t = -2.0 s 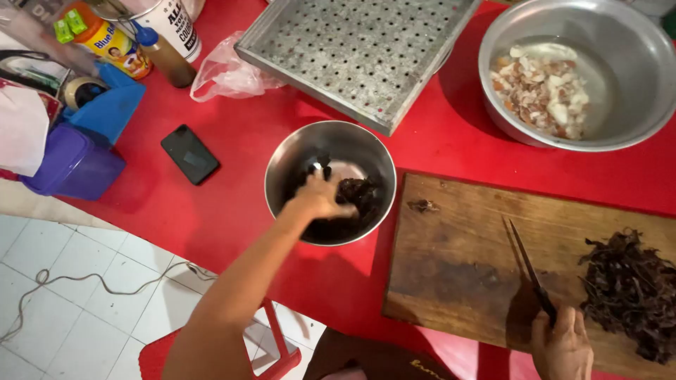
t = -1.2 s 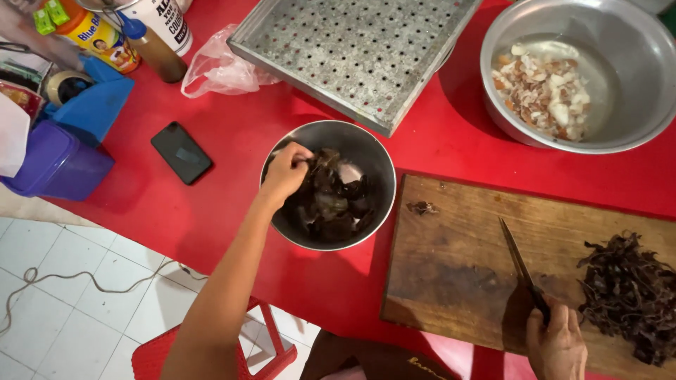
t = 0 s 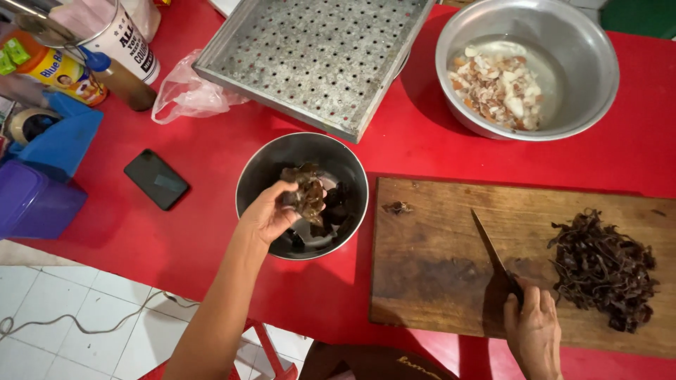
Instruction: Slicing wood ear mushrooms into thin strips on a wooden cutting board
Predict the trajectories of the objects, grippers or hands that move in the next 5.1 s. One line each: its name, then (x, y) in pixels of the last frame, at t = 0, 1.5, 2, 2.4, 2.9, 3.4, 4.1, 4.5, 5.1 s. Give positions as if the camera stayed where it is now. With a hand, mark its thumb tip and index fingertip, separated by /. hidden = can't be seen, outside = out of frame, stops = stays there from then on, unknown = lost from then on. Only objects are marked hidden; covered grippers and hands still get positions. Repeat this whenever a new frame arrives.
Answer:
black-handled kitchen knife: (499, 263) (486, 242) (496, 273) (499, 287) (498, 293) (506, 290) (476, 275) stops
handful of whole wood ear mushrooms: (307, 197) (453, 260) (423, 219) (475, 265) (460, 248) (451, 238) (457, 244) (458, 255) (470, 256)
left hand: (297, 186)/(311, 179) (453, 263)/(452, 255) (427, 224)/(419, 223) (479, 256)/(481, 239) (463, 263)/(459, 241) (458, 260)/(453, 240) (451, 247)/(453, 238) (458, 252)/(456, 241) (457, 255)/(462, 250)
right hand: (512, 299)/(520, 286) (453, 270)/(460, 275) (488, 300)/(477, 295) (496, 323)/(498, 329) (497, 329)/(503, 326) (506, 329)/(512, 323) (479, 321)/(485, 298) stops

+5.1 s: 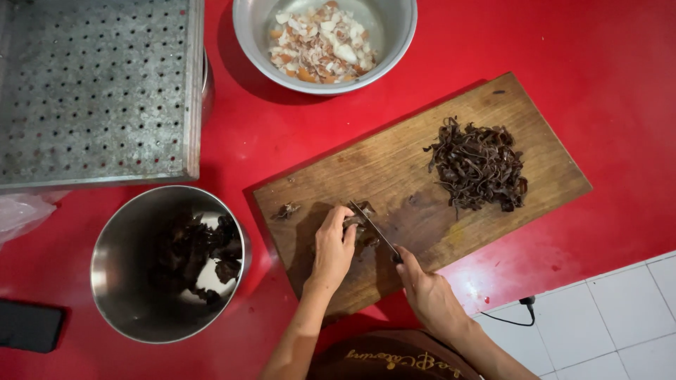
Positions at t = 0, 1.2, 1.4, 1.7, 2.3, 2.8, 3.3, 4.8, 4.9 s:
black-handled kitchen knife: (379, 234) (359, 211) (372, 219) (360, 210) (379, 204) (401, 196) (410, 199) (405, 176) (409, 176)
handful of whole wood ear mushrooms: (361, 222) (361, 213) (361, 212) (360, 208) (363, 209) (365, 211) (367, 214) (376, 214) (383, 211)
left hand: (352, 227)/(353, 220) (351, 221)/(353, 214) (352, 222)/(353, 212) (350, 220)/(351, 211) (345, 214)/(348, 201) (366, 214)/(353, 202) (364, 216)/(349, 195) (382, 223)/(361, 208) (385, 209)/(358, 204)
right hand: (400, 271)/(398, 247) (395, 247)/(385, 220) (403, 252)/(399, 228) (400, 237)/(389, 217) (404, 231)/(406, 227) (425, 226)/(425, 229) (435, 225)/(442, 231) (421, 205)/(413, 211) (427, 210)/(421, 214)

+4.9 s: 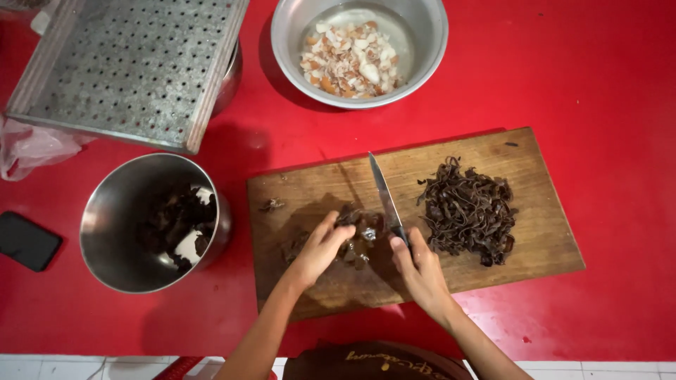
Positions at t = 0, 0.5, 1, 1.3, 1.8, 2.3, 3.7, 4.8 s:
black-handled kitchen knife: (389, 204) (366, 242) (363, 246) (362, 241) (364, 244) (364, 246) (359, 269) (352, 261)
left hand: (354, 229)/(337, 218) (336, 233)/(330, 226) (333, 240)/(334, 230) (336, 245)/(337, 233) (338, 241)/(336, 222) (339, 244)/(337, 248) (337, 264)/(330, 259) (266, 268)/(258, 247)
right hand: (395, 241)/(392, 244) (385, 281)/(390, 287) (385, 281)/(392, 283) (384, 271)/(392, 281) (384, 270)/(389, 277) (385, 281)/(388, 291) (382, 303)/(390, 309) (376, 297)/(388, 297)

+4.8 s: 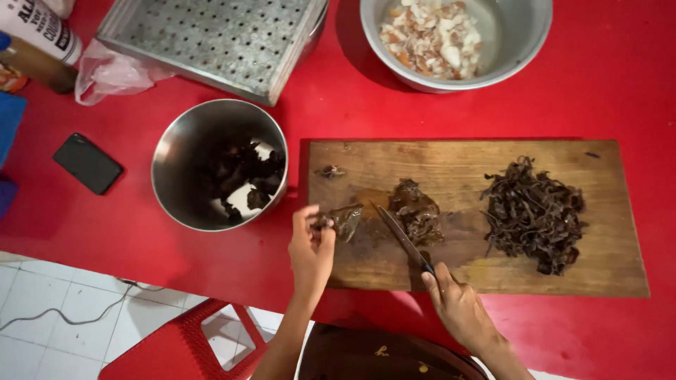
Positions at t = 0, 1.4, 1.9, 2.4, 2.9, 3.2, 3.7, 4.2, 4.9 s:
black-handled kitchen knife: (405, 241) (467, 205) (457, 182) (473, 169) (468, 174) (439, 194) (421, 202) (423, 218) (417, 236)
handful of whole wood ear mushrooms: (414, 212) (427, 215) (435, 203) (438, 198) (435, 199) (436, 195) (446, 187) stops
left hand: (326, 230)/(319, 208) (416, 211)/(416, 207) (416, 204)/(419, 208) (435, 215)/(430, 210) (428, 222)/(431, 217) (423, 231)/(425, 224) (394, 236)/(391, 228) (396, 228)/(391, 220) (401, 224)/(399, 218)
right hand: (425, 280)/(436, 283) (439, 241)/(461, 246) (436, 216)/(442, 219) (453, 203)/(459, 205) (446, 215)/(456, 212) (425, 233)/(432, 231) (422, 237)/(425, 229) (443, 248)/(439, 233) (446, 276)/(433, 241)

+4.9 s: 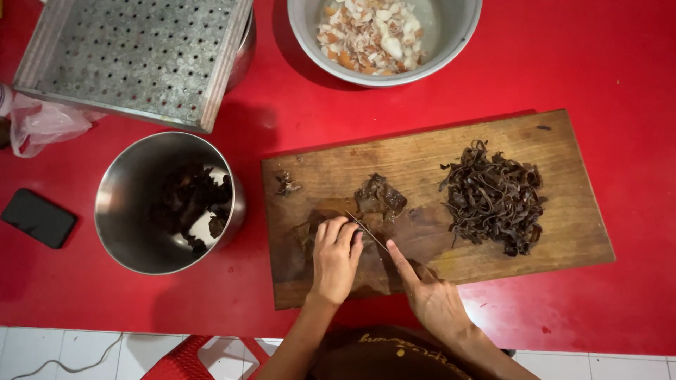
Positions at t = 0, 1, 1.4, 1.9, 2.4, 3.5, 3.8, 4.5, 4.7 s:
black-handled kitchen knife: (378, 242) (398, 240) (379, 199) (356, 199) (358, 210) (381, 199) (394, 192) (389, 201) (375, 208)
single wood ear mushroom piece: (356, 234) (358, 237) (360, 240) (356, 248) (356, 248) (369, 237) (373, 247) (371, 239) (368, 241)
left hand: (359, 233)/(356, 227) (360, 239)/(348, 220) (363, 245)/(353, 235) (352, 259)/(349, 247) (366, 257)/(362, 252) (362, 244)/(361, 238) (367, 249)/(371, 243) (367, 239)/(363, 239) (379, 245)/(377, 236)
right hand: (413, 277)/(394, 245) (438, 283)/(416, 248) (381, 239)/(395, 229) (372, 231)/(381, 231) (368, 243)/(369, 245) (376, 246)/(383, 242) (378, 239)/(386, 227) (380, 242)/(401, 253) (374, 248)/(381, 254)

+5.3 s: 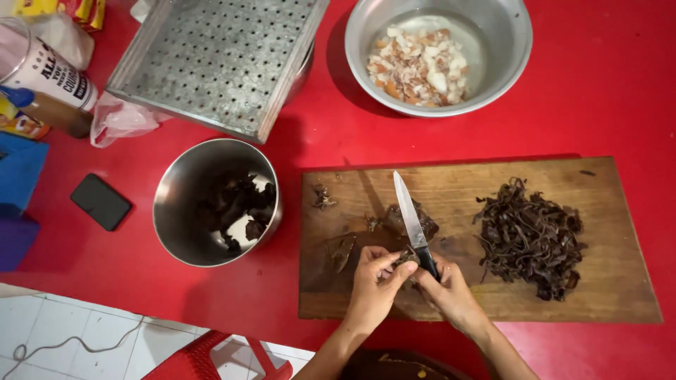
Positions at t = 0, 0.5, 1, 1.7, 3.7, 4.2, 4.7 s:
black-handled kitchen knife: (415, 227) (414, 225) (416, 230) (424, 235) (428, 227) (413, 220) (440, 242)
left hand: (411, 265)/(408, 255) (400, 277)/(391, 246) (394, 261)/(392, 231) (338, 221)/(333, 189) unknown
right hand: (411, 268)/(415, 274) (409, 266)/(410, 268) (408, 265)/(421, 257) (422, 263)/(434, 261) (423, 268)/(437, 252) (403, 253)/(415, 229) (386, 226)/(398, 213)

